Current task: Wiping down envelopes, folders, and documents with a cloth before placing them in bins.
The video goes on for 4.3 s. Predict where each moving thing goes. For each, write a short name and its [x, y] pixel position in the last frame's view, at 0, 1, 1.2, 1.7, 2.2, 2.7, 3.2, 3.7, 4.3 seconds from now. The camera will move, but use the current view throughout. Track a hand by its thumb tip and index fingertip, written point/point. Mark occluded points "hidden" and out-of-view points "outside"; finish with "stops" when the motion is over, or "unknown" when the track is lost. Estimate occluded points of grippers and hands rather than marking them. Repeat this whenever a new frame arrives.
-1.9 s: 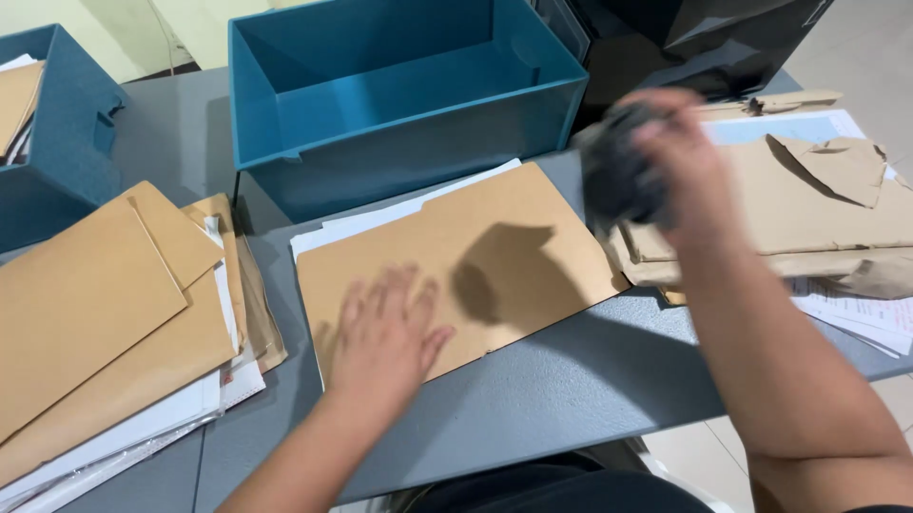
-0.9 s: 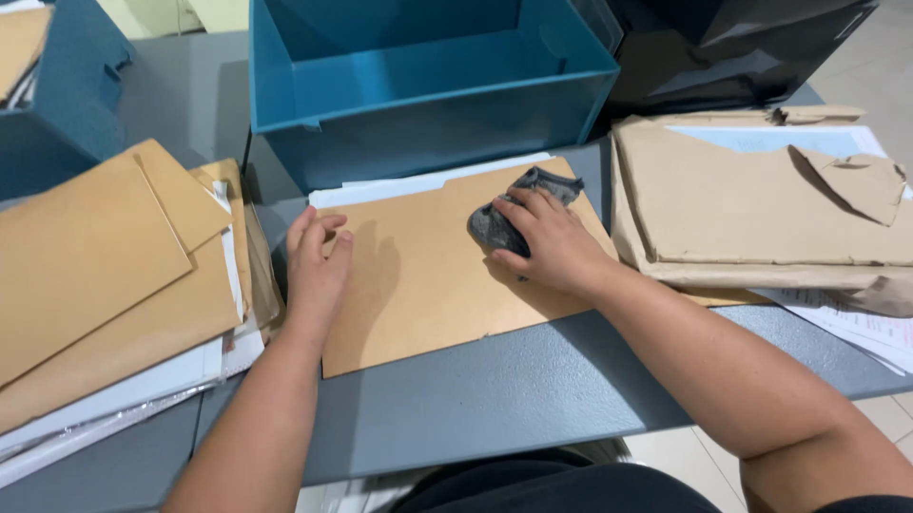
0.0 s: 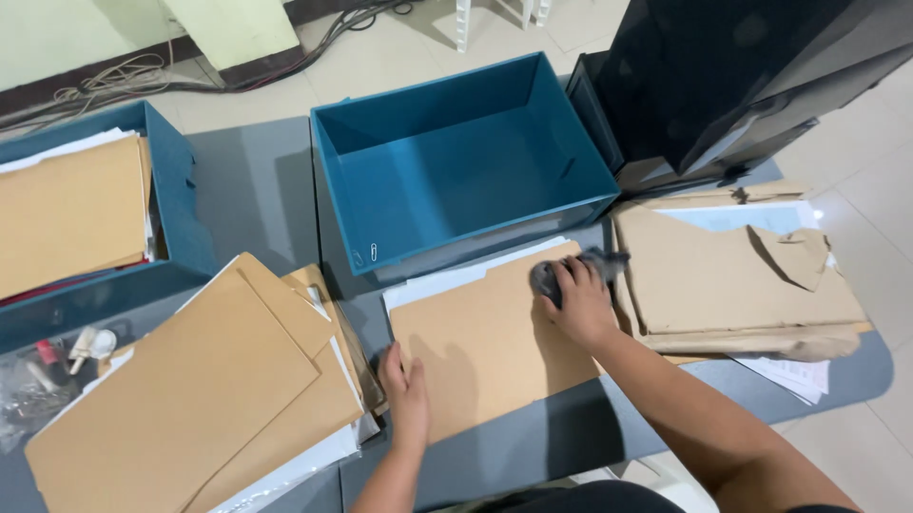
dark gray cloth: [571, 275] [596, 334] [596, 334] [596, 334] [596, 334] [596, 334] [596, 334] [596, 334] [586, 302]
manila folder with papers: [488, 342] [692, 255] [768, 285] [751, 290] [766, 307] [622, 173] [471, 172] [452, 199] [460, 191]
worn brown envelope with documents: [735, 278] [735, 278] [735, 278] [735, 278] [788, 216] [647, 59] [435, 87] [416, 123] [417, 137]
left hand: [417, 362]/[395, 343] [539, 297]/[534, 288] [690, 285]/[679, 272] [687, 288]/[669, 282] [672, 306]/[656, 287] [424, 212]/[396, 163] [386, 193]/[362, 186] [407, 235]/[367, 213] [468, 265]/[471, 256]
right hand: [544, 300]/[556, 261] [838, 281]/[831, 241] [891, 300]/[878, 288] [828, 286]/[854, 281] [866, 333]/[843, 315] [773, 188]/[778, 133] [562, 159]/[565, 150] [524, 204]/[531, 161] [577, 346]/[590, 283]

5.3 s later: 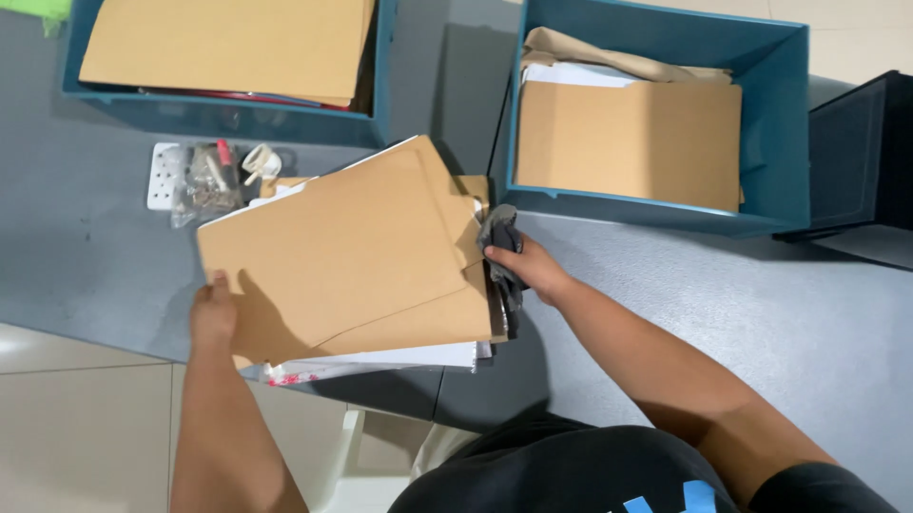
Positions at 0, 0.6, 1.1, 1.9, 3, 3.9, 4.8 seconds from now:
dark gray cloth: [502, 256] [539, 380] [735, 445] [733, 374] [610, 375] [746, 419] [559, 343]
stack of envelopes and folders: [368, 285] [404, 374] [597, 396] [723, 450] stops
manila folder with papers: [335, 249] [389, 347] [584, 362] [704, 369] [701, 363] [551, 411] [517, 365]
left hand: [219, 271]/[213, 285] [293, 380]/[289, 375] [502, 372]/[491, 367] [663, 349]/[667, 311] [597, 287]/[600, 277] outside/[612, 498] [516, 311]/[514, 281]
right hand: [487, 249]/[490, 240] [524, 396]/[522, 380] [721, 450]/[718, 436] [725, 411]/[744, 365] [610, 405]/[607, 371] [730, 419]/[761, 393] [579, 368]/[564, 332]

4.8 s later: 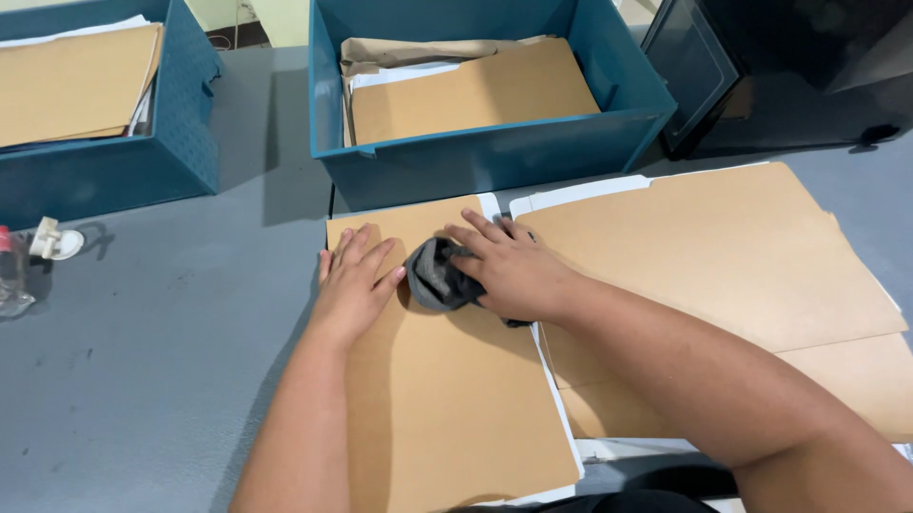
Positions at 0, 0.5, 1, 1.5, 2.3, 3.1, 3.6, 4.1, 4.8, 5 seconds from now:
dark gray cloth: [451, 276] [427, 439] [447, 288] [463, 282] [439, 185] outside [502, 112] [801, 210] [843, 267] [793, 279]
stack of envelopes and folders: [713, 328] [713, 328] [713, 328] [713, 328] [713, 328] [713, 328] [713, 328] [710, 366] [701, 339] [647, 341]
manila folder with papers: [445, 363] [442, 372] [442, 344] [448, 360] [405, 324] [254, 21] [465, 91] [504, 75] stops
manila folder with papers: [706, 274] [706, 274] [706, 274] [706, 274] [706, 274] [706, 274] [706, 274] [719, 324] [692, 287] [642, 291]
left hand: [401, 273]/[390, 243] [375, 259]/[369, 238] [367, 246]/[365, 234] [356, 239]/[350, 229] [306, 228]/[297, 190] outside [359, 72]/[361, 81] [525, 242]/[505, 206] [558, 269]/[523, 225] [518, 266]/[485, 229]
right hand: [487, 300]/[451, 260] [490, 457]/[421, 434] [476, 327]/[444, 281] [474, 318]/[446, 279] [469, 254]/[424, 202] outside [542, 125]/[509, 81] [802, 205]/[806, 164] [851, 300]/[867, 267] [799, 314]/[824, 274]

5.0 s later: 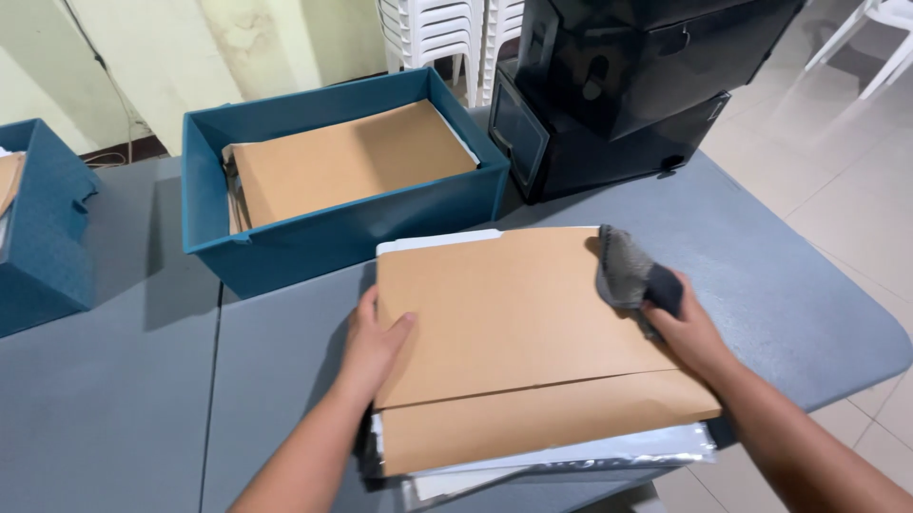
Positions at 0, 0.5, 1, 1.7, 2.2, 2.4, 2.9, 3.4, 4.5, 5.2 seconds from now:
dark gray cloth: [635, 279] [438, 310] [425, 288] [511, 247] [449, 279] [462, 283] [387, 456] [438, 359] [473, 299] [507, 274]
stack of envelopes and folders: [531, 356] [314, 427] [134, 432] stops
manila folder with papers: [521, 313] [302, 379] [274, 392] [566, 326] [505, 360] [475, 356] [490, 361] [490, 363] [485, 365] [474, 367]
left hand: [410, 314]/[378, 287] [179, 403]/[131, 374] [266, 377]/[214, 343] [498, 349]/[487, 306] [420, 376]/[420, 339] [407, 316]/[408, 316] [404, 275]/[412, 264] [426, 279]/[432, 271] [417, 271]/[431, 272] [431, 309]/[402, 289]
right hand: [645, 306]/[655, 270] [452, 341]/[460, 296] [445, 288]/[447, 252] [522, 261]/[520, 226] [448, 274]/[452, 226] [455, 281]/[449, 253] [450, 480]/[394, 460] [448, 400]/[411, 363] [463, 337]/[437, 296] [483, 283]/[459, 256]

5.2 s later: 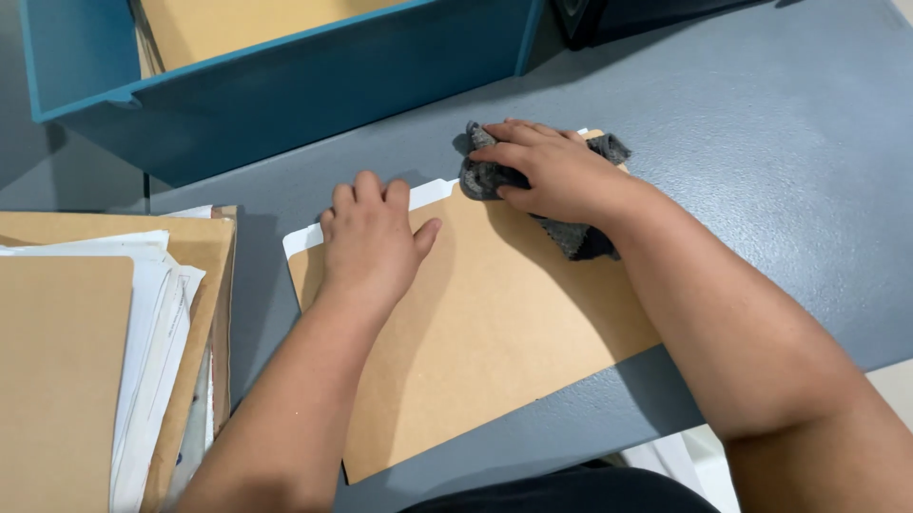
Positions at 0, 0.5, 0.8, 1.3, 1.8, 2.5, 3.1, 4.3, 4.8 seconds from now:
dark gray cloth: [539, 185] [604, 170] [640, 106] [743, 84] [739, 176] [501, 259] [496, 240] [469, 341] [439, 369]
manila folder with papers: [485, 302] [441, 295] [342, 178] [541, 301] [527, 305] [527, 294] [529, 298] [498, 304] [489, 300]
left hand: [435, 227]/[398, 198] [385, 219]/[344, 193] [273, 208]/[174, 218] [506, 319]/[461, 297] [477, 215]/[451, 184] [469, 205]/[432, 175] [441, 191]/[408, 179] [442, 182]/[446, 156] [439, 164]/[443, 152]
right hand: [505, 196]/[475, 156] [583, 122]/[575, 86] [648, 51]/[646, 18] [762, 30]/outside [753, 196]/[709, 117] [479, 336]/[464, 256] [520, 271]/[471, 217] [500, 403]/[443, 390] [465, 416]/[396, 392]

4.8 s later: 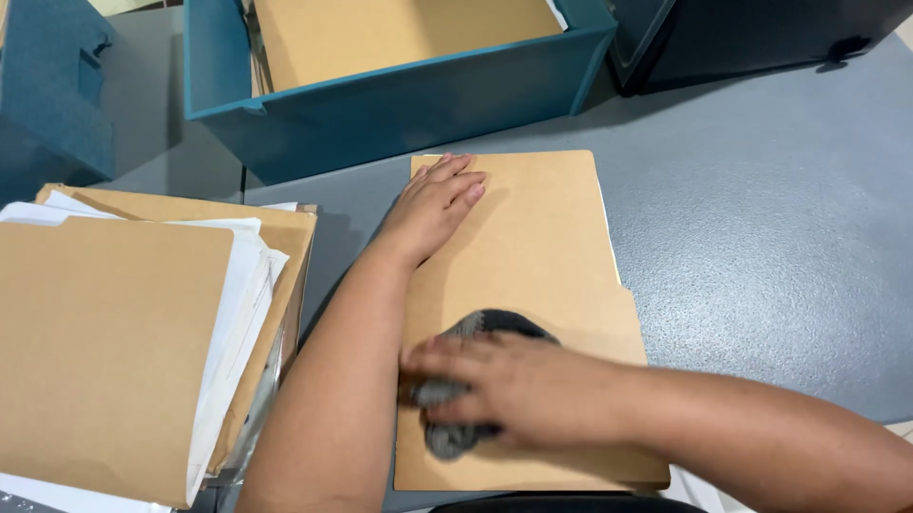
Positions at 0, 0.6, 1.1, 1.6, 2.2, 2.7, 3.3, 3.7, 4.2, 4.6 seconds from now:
dark gray cloth: [468, 379] [454, 328] [447, 265] [483, 288] [541, 373] [597, 198] [595, 209] [590, 209] [662, 186] [622, 187]
manila folder with papers: [521, 316] [511, 320] [509, 322] [496, 320] [500, 319] [530, 320] [530, 320] [564, 310] [534, 248] [447, 105]
left hand: [478, 187]/[482, 176] [476, 183]/[482, 177] [445, 149]/[461, 137] [467, 175]/[469, 160] [473, 184]/[469, 167] [384, 227]/[374, 237] [377, 254]/[386, 246] [446, 278]/[439, 254] [415, 206]/[410, 133] [546, 153]/[571, 58]
right hand: [490, 427]/[426, 397] [474, 359]/[428, 327] [471, 290]/[428, 268] [492, 321]/[456, 291] [561, 409]/[506, 378] [612, 218]/[590, 183] [612, 232]/[587, 188] [613, 228]/[587, 185] [664, 193]/[719, 77] [627, 161]/[621, 118]

